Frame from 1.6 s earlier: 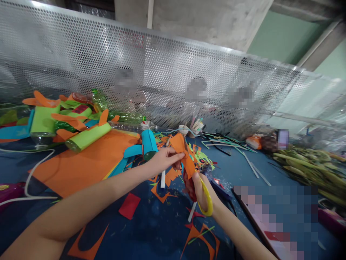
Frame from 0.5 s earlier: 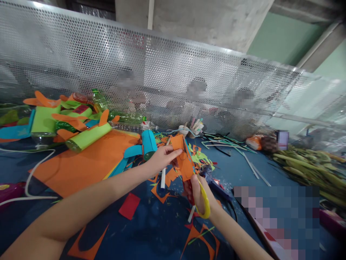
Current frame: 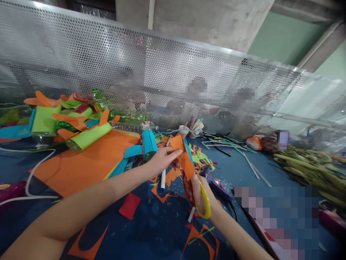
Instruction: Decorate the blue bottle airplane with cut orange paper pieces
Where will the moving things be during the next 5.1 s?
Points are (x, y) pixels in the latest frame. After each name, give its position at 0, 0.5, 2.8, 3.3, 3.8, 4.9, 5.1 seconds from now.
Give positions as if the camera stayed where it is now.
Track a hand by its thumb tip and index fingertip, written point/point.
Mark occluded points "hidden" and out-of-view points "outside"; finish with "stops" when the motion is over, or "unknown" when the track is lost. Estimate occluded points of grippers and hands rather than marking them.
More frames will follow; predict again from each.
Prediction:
small orange paper cutout: (183, 155) (181, 155) hidden (173, 161) (166, 155) (160, 156) (160, 157)

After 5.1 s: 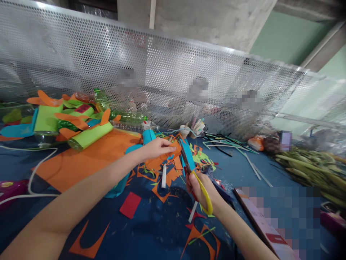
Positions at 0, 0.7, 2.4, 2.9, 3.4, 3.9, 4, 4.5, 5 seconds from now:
scissors with yellow and red handles: (194, 178) (194, 178) hidden (197, 168) (204, 166) (191, 181) (187, 184) (185, 184) (192, 181)
small orange paper cutout: (161, 156) (159, 155) (171, 136) (176, 165) (189, 157) (170, 134) (167, 131) (167, 131) (179, 141)
left hand: (178, 149)/(172, 157) (175, 150)/(172, 157) (168, 142)/(168, 139) (175, 166)/(182, 156) (188, 168)/(185, 166) (172, 140)/(169, 140) (169, 137)/(167, 135) (171, 136)/(169, 133) (180, 144)/(175, 141)

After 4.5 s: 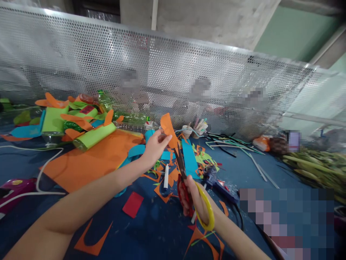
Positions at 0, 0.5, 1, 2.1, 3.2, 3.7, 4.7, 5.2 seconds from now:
scissors with yellow and red handles: (188, 184) (194, 182) stops
small orange paper cutout: (169, 131) (181, 141) (176, 142) (172, 135) (172, 134) (174, 134) (179, 139) (179, 138)
left hand: (173, 136)/(171, 133) (181, 144)/(177, 141) (181, 145)/(178, 142) (176, 136)/(178, 142) (177, 136)/(176, 144) (180, 142)/(180, 146) (183, 146)/(184, 148) (183, 146)/(184, 147)
right hand: (184, 175)/(184, 196) (190, 172)/(189, 192) (187, 174)/(188, 192) (188, 174)/(192, 191) (188, 175)/(192, 192) (188, 175)/(186, 194) (190, 175)/(191, 196) (191, 176)/(192, 197)

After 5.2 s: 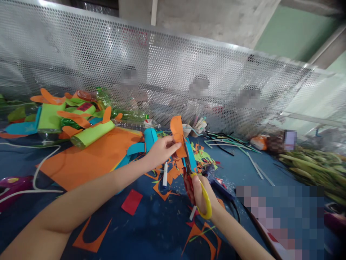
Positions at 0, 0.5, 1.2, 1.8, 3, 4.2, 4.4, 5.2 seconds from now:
small orange paper cutout: (178, 136) (178, 135) (182, 139) (181, 141) (180, 142) (183, 146) stops
left hand: (182, 144)/(184, 146) (180, 139)/(181, 147) (181, 142)/(173, 151) (181, 143)/(174, 152) (181, 142)/(178, 151) (186, 149)/(184, 149) stops
right hand: (190, 174)/(191, 194) (188, 174)/(192, 190) (188, 176)/(181, 186) (188, 173)/(184, 188) (189, 175)/(194, 192) (194, 175)/(178, 184) (194, 173)/(182, 188) unknown

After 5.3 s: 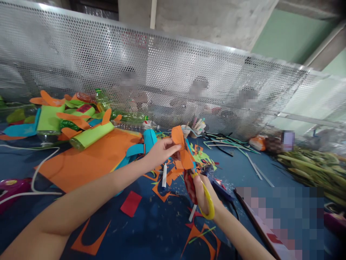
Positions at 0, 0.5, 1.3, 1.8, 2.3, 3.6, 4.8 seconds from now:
small orange paper cutout: (182, 147) (181, 147) (178, 147) (178, 152) (183, 154) stops
right hand: (192, 172)/(189, 188) (190, 174)/(191, 188) (189, 175)/(193, 189) (187, 177)/(178, 187) (189, 176)/(177, 186) (190, 173)/(191, 193) unknown

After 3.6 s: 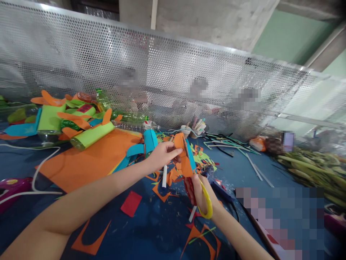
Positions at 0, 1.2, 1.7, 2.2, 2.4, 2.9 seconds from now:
small orange paper cutout: (183, 155) (181, 155) (181, 162) (183, 164) stops
left hand: (183, 150)/(184, 155) (181, 142)/(180, 150) (183, 147)/(177, 156) (184, 150)/(176, 157) (184, 150)/(178, 158) (184, 150)/(179, 158)

